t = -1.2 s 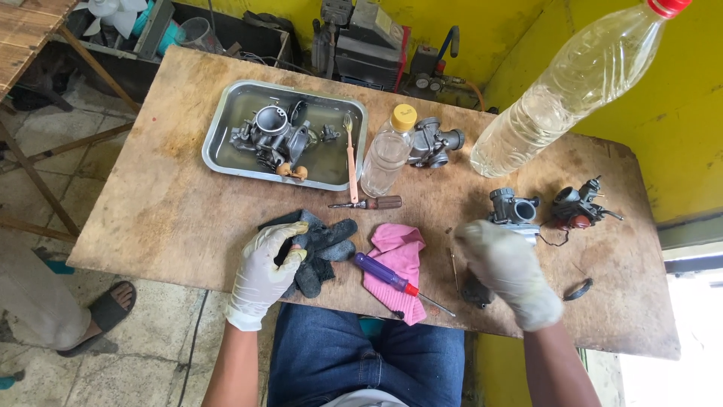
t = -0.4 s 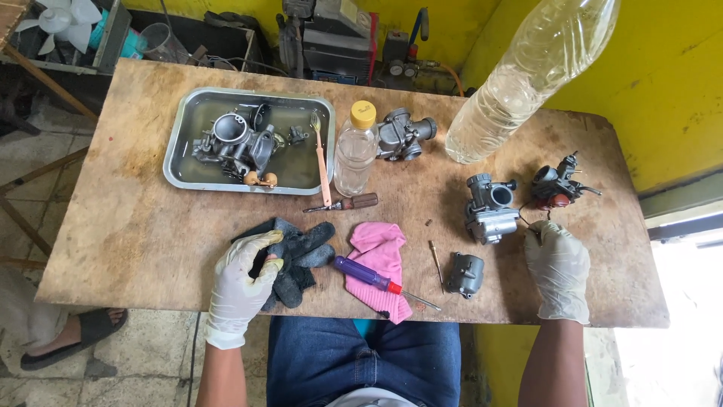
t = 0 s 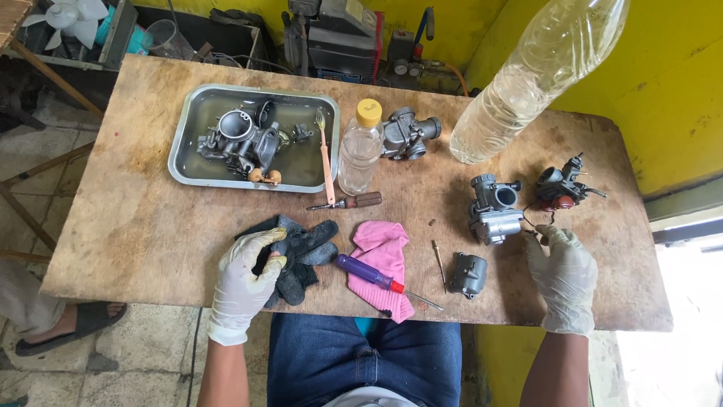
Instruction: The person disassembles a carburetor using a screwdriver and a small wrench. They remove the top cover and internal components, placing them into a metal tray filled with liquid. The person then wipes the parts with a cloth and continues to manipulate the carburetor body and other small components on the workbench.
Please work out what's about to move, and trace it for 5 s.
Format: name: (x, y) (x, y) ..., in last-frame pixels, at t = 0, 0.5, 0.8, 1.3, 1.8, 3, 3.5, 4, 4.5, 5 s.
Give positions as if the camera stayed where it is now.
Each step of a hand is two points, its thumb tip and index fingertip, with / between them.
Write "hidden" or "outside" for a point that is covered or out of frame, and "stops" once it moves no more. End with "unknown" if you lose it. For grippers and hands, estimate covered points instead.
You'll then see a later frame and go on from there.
purple-handled screwdriver: (378, 278) (375, 276) (372, 256) (310, 254) (310, 254) (310, 254) (298, 252) (276, 263) (315, 284) (440, 251)
pink cloth: (380, 263) (380, 263) (380, 263) (378, 258) (423, 225) (377, 237) (381, 242) stops
dark grey work glove: (300, 256) (300, 256) (300, 256) (300, 256) (300, 256) (300, 256) (300, 256) (284, 248) (281, 274) (361, 273)
small brass carburetor part: (275, 254) (265, 252) (256, 251) (271, 252) (269, 252) (269, 251) hidden hidden hidden hidden
left hand: (278, 252)/(282, 234) (266, 254)/(280, 233) (255, 256)/(272, 230) (272, 250)/(277, 229) (272, 250)/(277, 229) (271, 250)/(276, 228) (259, 245)/(264, 228) (242, 255)/(246, 222) (224, 248)/(222, 222) (224, 248)/(223, 222)
right hand: (526, 234)/(539, 229) (408, 292)/(401, 276) (408, 271)/(404, 261) (363, 317)/(375, 282) (461, 240)/(466, 231) (336, 282)/(350, 247) (311, 273)/(315, 246) (275, 285)/(295, 256) (316, 292)/(320, 302) (393, 263)/(394, 246)

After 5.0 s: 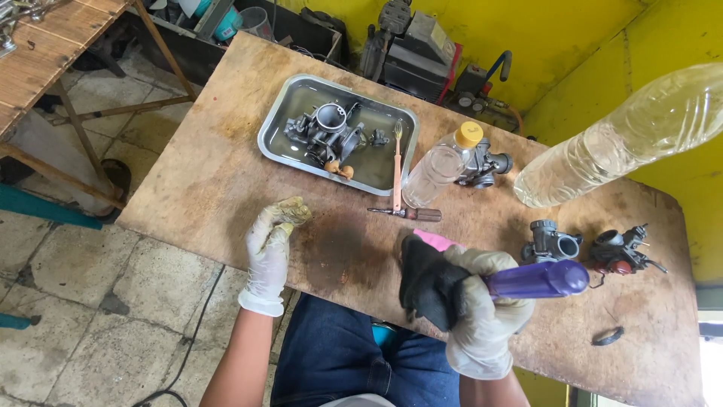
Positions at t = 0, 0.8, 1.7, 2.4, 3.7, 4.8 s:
purple-handled screwdriver: (525, 282) (345, 251) (358, 252) (369, 254) stops
dark grey work glove: (429, 283) (333, 250) (343, 252) stops
small brass carburetor part: hidden hidden (305, 207) (352, 168) hidden hidden
left hand: (289, 226)/(296, 202) (292, 225)/(299, 202) (308, 215)/(314, 195) (350, 172)/(362, 166) (363, 163)/(370, 174) (358, 165)/(358, 170)
right hand: (466, 281)/(468, 266) (364, 274)/(364, 247) (372, 297)/(382, 271) (382, 300)/(389, 273) (377, 301)/(383, 278) (380, 301)/(385, 281)

